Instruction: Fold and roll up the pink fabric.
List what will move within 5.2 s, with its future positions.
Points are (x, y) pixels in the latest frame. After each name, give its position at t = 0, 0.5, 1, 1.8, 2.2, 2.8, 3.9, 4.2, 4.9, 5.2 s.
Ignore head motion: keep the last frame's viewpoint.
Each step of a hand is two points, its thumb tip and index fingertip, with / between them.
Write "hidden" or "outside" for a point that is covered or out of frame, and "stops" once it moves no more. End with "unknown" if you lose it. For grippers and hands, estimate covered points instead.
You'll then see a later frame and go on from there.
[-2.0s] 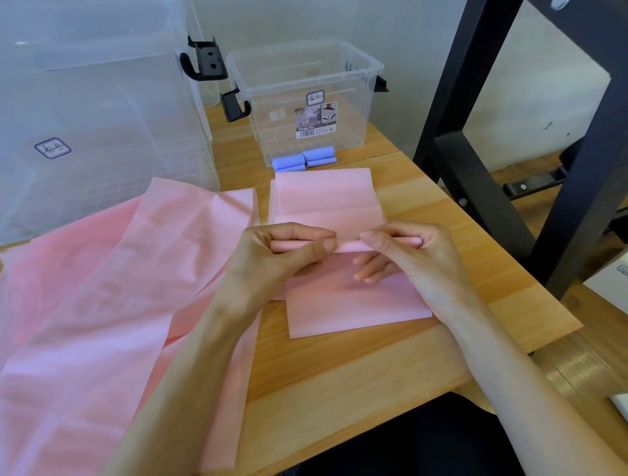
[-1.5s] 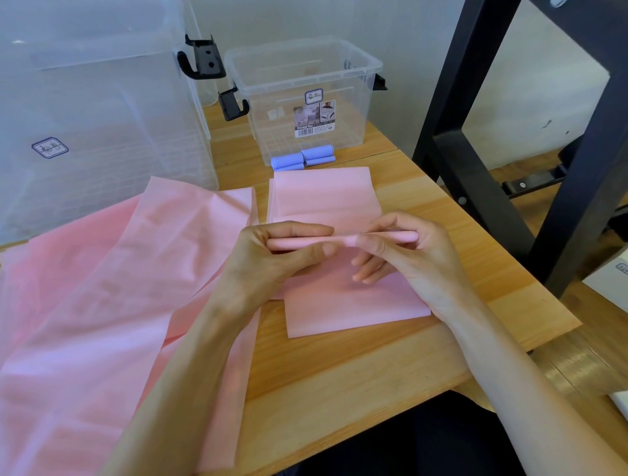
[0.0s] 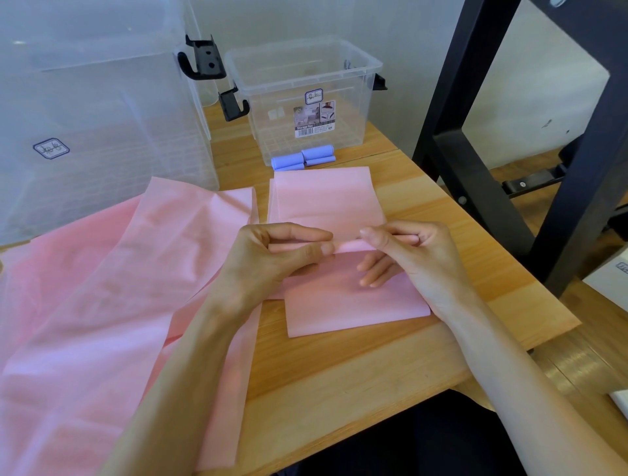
left hand: (331, 246)/(331, 236) (328, 237)/(330, 235) (333, 248)/(333, 233) (332, 245)/(329, 230) (325, 234)/(327, 228) (325, 233)/(327, 233) (333, 245)/(332, 228) (335, 245)/(335, 229) (328, 234)/(337, 230) (327, 239)/(329, 229)
right hand: (365, 231)/(356, 241) (357, 241)/(353, 230) (360, 239)/(358, 241) stops

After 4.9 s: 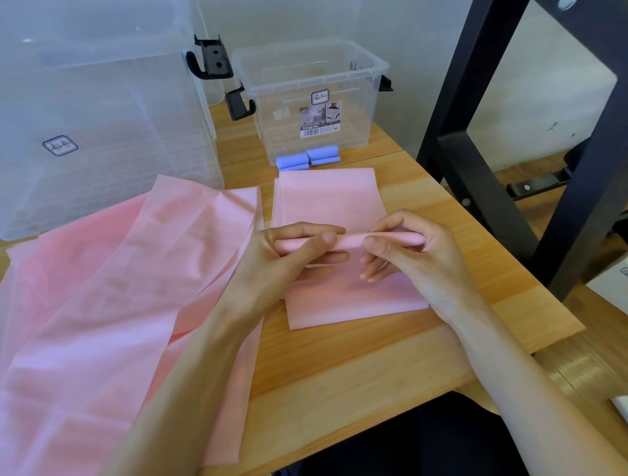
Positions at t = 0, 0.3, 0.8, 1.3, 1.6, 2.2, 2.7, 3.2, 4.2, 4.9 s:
right hand: (366, 241)/(367, 235) (366, 238)/(363, 240) (369, 239)/(365, 226) (375, 228)/(370, 227) (373, 230)/(371, 242) (378, 227)/(370, 241) (375, 233)/(368, 224) (366, 243)/(360, 223) (375, 230)/(363, 226) (378, 227)/(364, 222)

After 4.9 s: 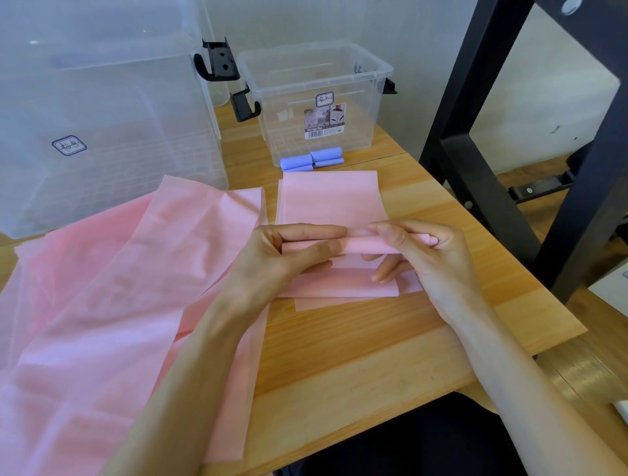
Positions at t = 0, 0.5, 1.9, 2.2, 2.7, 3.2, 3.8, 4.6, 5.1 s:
long pink fabric strip: (356, 244) (349, 246) (348, 275) (354, 278) (353, 280) (354, 282) (356, 277) (356, 280) (352, 277)
left hand: (338, 245)/(345, 230) (330, 234)/(334, 229) (327, 263)/(335, 258) (336, 277)/(340, 266) (337, 275)/(340, 267) (337, 277)/(338, 268) (339, 279)/(340, 264) (342, 284)/(339, 270) (337, 272)/(339, 261)
right hand: (383, 228)/(369, 223) (369, 245)/(360, 229) (370, 285)/(368, 258) (377, 276)/(373, 272) (374, 284)/(368, 265) (377, 279)/(373, 281) (379, 276)/(373, 271) (380, 275)/(372, 259) (377, 279)/(370, 269)

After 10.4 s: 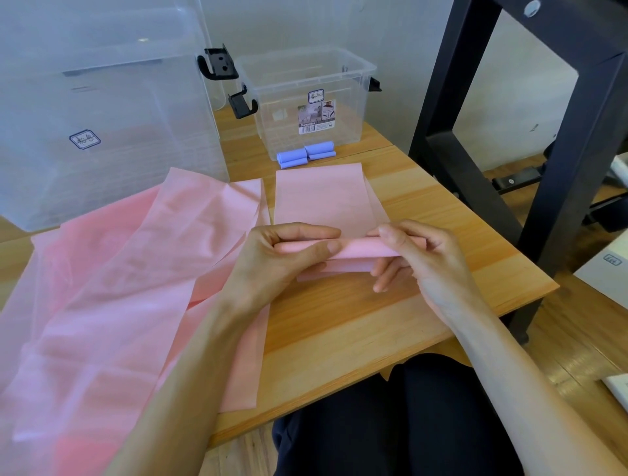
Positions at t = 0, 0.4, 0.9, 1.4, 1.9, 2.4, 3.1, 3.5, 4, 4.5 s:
long pink fabric strip: (352, 248) (349, 251) (347, 247) (348, 245) (363, 264) (370, 330) (378, 388) (382, 378) stops
left hand: (336, 245)/(339, 234) (332, 239)/(336, 236) (332, 234)/(335, 233) (342, 255)/(339, 232) (352, 274)/(349, 243) (346, 319)/(352, 304) (355, 388)/(362, 366) (355, 372)/(362, 352) (362, 364)/(372, 350) (358, 360)/(371, 353)
right hand: (381, 233)/(364, 233) (374, 239)/(362, 231) (366, 254)/(361, 239) (365, 254)/(361, 236) (383, 276)/(377, 254) (400, 340)/(387, 314) (407, 394)/(394, 371) (417, 392)/(403, 354) (416, 386)/(405, 364) (417, 392)/(407, 360)

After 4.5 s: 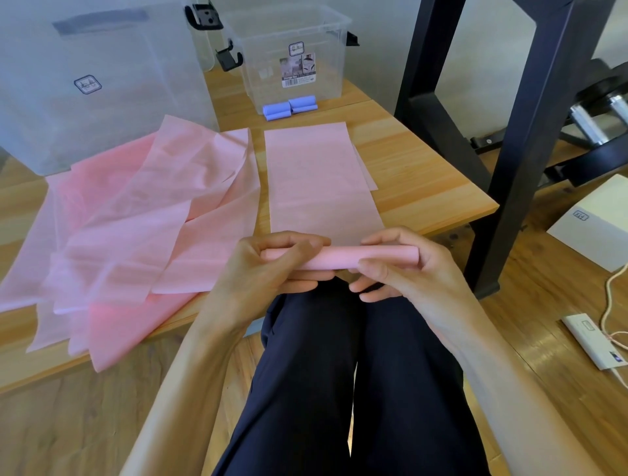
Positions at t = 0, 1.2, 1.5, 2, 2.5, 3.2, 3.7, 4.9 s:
left hand: (318, 239)/(331, 240) (313, 242)/(326, 244) (314, 244)/(321, 241) (322, 246)/(326, 241) (326, 245)/(327, 237) (328, 250)/(323, 232) (315, 228)/(324, 234) (322, 244)/(327, 233)
right hand: (362, 259)/(360, 248) (360, 255)/(351, 246) (359, 252)/(354, 245) (371, 236)/(356, 238) (364, 240)/(359, 237) (365, 238)/(360, 238) (369, 236)/(361, 237) (370, 235)/(366, 243)

